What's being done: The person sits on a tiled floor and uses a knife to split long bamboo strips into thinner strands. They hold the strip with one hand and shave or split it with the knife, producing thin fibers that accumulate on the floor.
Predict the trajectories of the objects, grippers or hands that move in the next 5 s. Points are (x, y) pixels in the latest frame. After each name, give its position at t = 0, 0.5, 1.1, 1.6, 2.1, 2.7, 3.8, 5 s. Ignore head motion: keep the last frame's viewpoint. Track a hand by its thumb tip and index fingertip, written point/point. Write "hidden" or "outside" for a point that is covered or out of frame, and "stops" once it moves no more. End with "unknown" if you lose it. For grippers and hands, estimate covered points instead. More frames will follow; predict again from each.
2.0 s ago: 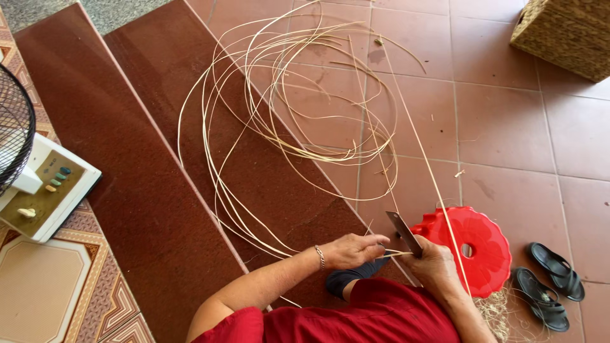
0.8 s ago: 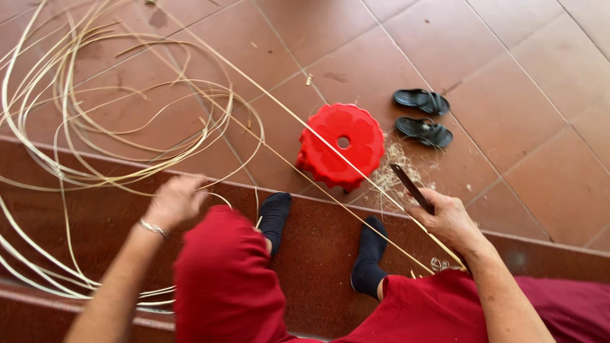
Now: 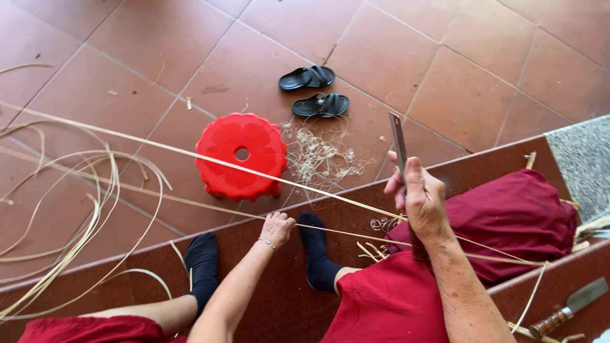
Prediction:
wooden-handled knife: (406, 186) (435, 254) outside outside (384, 340) outside (344, 330) outside
long bamboo strip: (278, 221) (321, 204) (189, 332) outside (181, 326) (227, 306) (188, 305) (210, 314)
left hand: (298, 222)/(298, 220) (298, 181)/(298, 176) (257, 198)/(259, 195) (242, 215)/(240, 214) (217, 213)/(215, 216) (246, 208)/(248, 206) (225, 206)/(229, 203) (245, 212)/(248, 206)
right hand: (413, 161)/(392, 156) (349, 188)/(348, 187) (285, 212)/(278, 191) (292, 213)/(289, 199) (360, 194)/(359, 186) (313, 205)/(315, 199) (338, 194)/(340, 187) (308, 203)/(312, 198)

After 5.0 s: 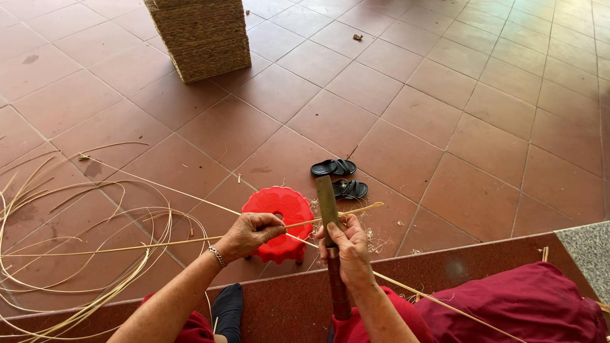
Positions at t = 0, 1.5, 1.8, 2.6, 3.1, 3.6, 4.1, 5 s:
wooden-handled knife: (333, 248) (370, 340) outside outside (315, 326) stops
black metal scissors: hidden outside outside outside outside outside outside (338, 258)
long bamboo strip: (278, 228) (267, 244) (264, 250) (251, 248) (250, 241) (271, 245) (275, 234) (271, 230)
left hand: (282, 232)/(285, 229) (267, 245)/(271, 245) (264, 252)/(266, 253) (247, 252)/(252, 251) (244, 245)/(249, 242) (267, 248)/(270, 249) (285, 234)/(284, 232) (279, 232)/(275, 229)
right hand: (331, 222)/(334, 221) (361, 318)/(370, 312) (350, 333)/(356, 327) outside outside outside (485, 330)/(449, 298) (343, 243)/(331, 250)

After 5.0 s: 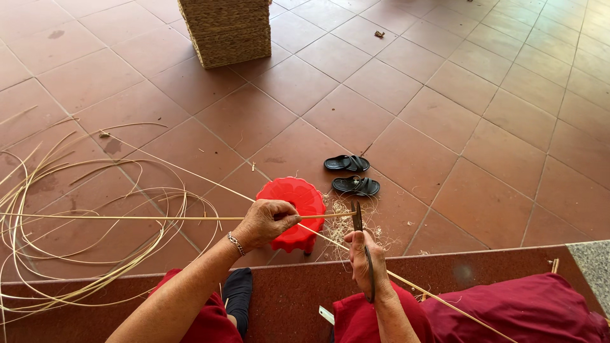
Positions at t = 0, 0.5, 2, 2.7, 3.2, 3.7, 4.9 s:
black metal scissors: (363, 246) (363, 251) (334, 255) (357, 232) hidden hidden outside
long bamboo strip: (291, 217) (288, 220) (258, 231) (265, 225) (241, 205) (256, 217) (301, 227)
left hand: (298, 219)/(294, 217) (297, 220)/(296, 217) (321, 228)/(323, 225) (346, 226)/(343, 217) (308, 209)/(309, 206) (349, 216)/(353, 213) (302, 230)/(307, 226)
right hand: (361, 235)/(346, 241) (357, 239)/(351, 246) (333, 244)/(328, 244) (355, 214)/(348, 216) unknown

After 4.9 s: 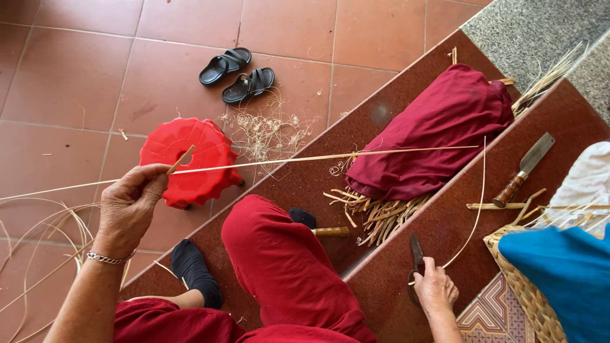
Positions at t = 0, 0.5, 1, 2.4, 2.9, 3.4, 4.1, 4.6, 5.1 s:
wooden-handled knife: (322, 232) (331, 229) (344, 227) (233, 161) (248, 168) (249, 170) stops
long bamboo strip: (162, 177) (160, 175) (146, 170) (75, 206) (93, 193) (88, 193) (84, 191) (94, 191) (91, 193)
left hand: (165, 180)/(169, 171) (168, 173)/(170, 167) (164, 154)/(165, 153) (159, 155)/(163, 156) (175, 156)/(182, 152) (177, 160)/(180, 156) (177, 163)/(178, 160) (184, 162)/(182, 161) (186, 167)/(178, 164)
right hand: (413, 274)/(424, 260) (293, 222)/(290, 206) (304, 203)/(308, 189) (201, 138)/(166, 140) (220, 139)/(186, 142) (222, 145)/(187, 147) (225, 146)/(189, 153) stops

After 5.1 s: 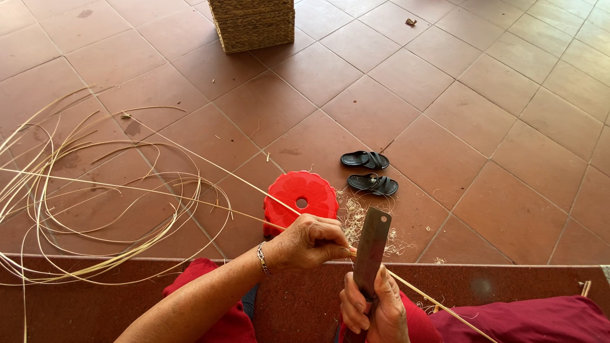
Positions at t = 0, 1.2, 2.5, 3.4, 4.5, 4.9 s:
wooden-handled knife: (364, 284) (373, 287) (381, 290) (367, 287) (400, 281) (412, 271)
long bamboo strip: (281, 228) (277, 240) (284, 250) (300, 255) (344, 243) (347, 223)
left hand: (349, 258)/(344, 251) (349, 261)/(345, 260) (362, 265)/(347, 266) (376, 276)/(395, 256) (338, 236)/(338, 240) (237, 184)/(245, 186)
right hand: (386, 268)/(351, 249) (399, 265)/(350, 251) (408, 276)/(362, 258) (388, 272)/(365, 265) (420, 256)/(402, 252) (434, 249)/(409, 236)

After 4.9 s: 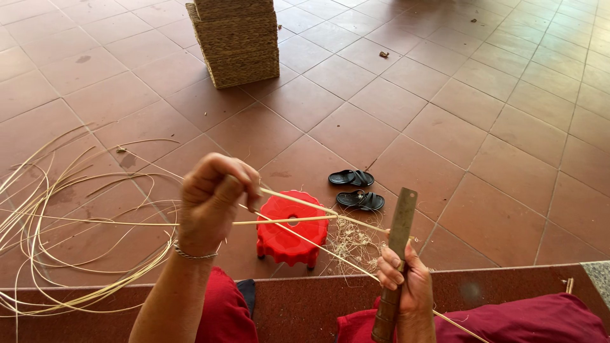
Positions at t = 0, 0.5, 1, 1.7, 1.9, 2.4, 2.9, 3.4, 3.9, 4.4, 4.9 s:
wooden-handled knife: (394, 265) (379, 275) (388, 269) (413, 255) (429, 252) (389, 253) (369, 257) (375, 250) (418, 250) (465, 260) (379, 249)
long bamboo strip: (329, 217) (337, 240) (332, 256) (347, 228) (342, 217) (336, 241) (299, 241) (322, 234) (347, 210) (324, 196) (368, 231)
left hand: (234, 177)/(240, 179) (356, 218)/(363, 219) (393, 284)/(402, 260) (267, 190)/(280, 199) (179, 157)/(199, 166) (327, 163)/(342, 170) (431, 225)/(428, 174) (374, 223)/(366, 223) (271, 157)/(282, 163) (109, 100)/(128, 100) (345, 139)/(361, 148)
right hand: (411, 242)/(389, 233) (384, 254)/(370, 246) (383, 253)/(381, 252) (409, 233)/(409, 239) (426, 233)/(423, 236) (387, 232)/(375, 231) (369, 232)/(365, 243) (375, 228)/(367, 228) (417, 228)/(411, 229) (471, 239)/(461, 237) (373, 229)/(365, 227)

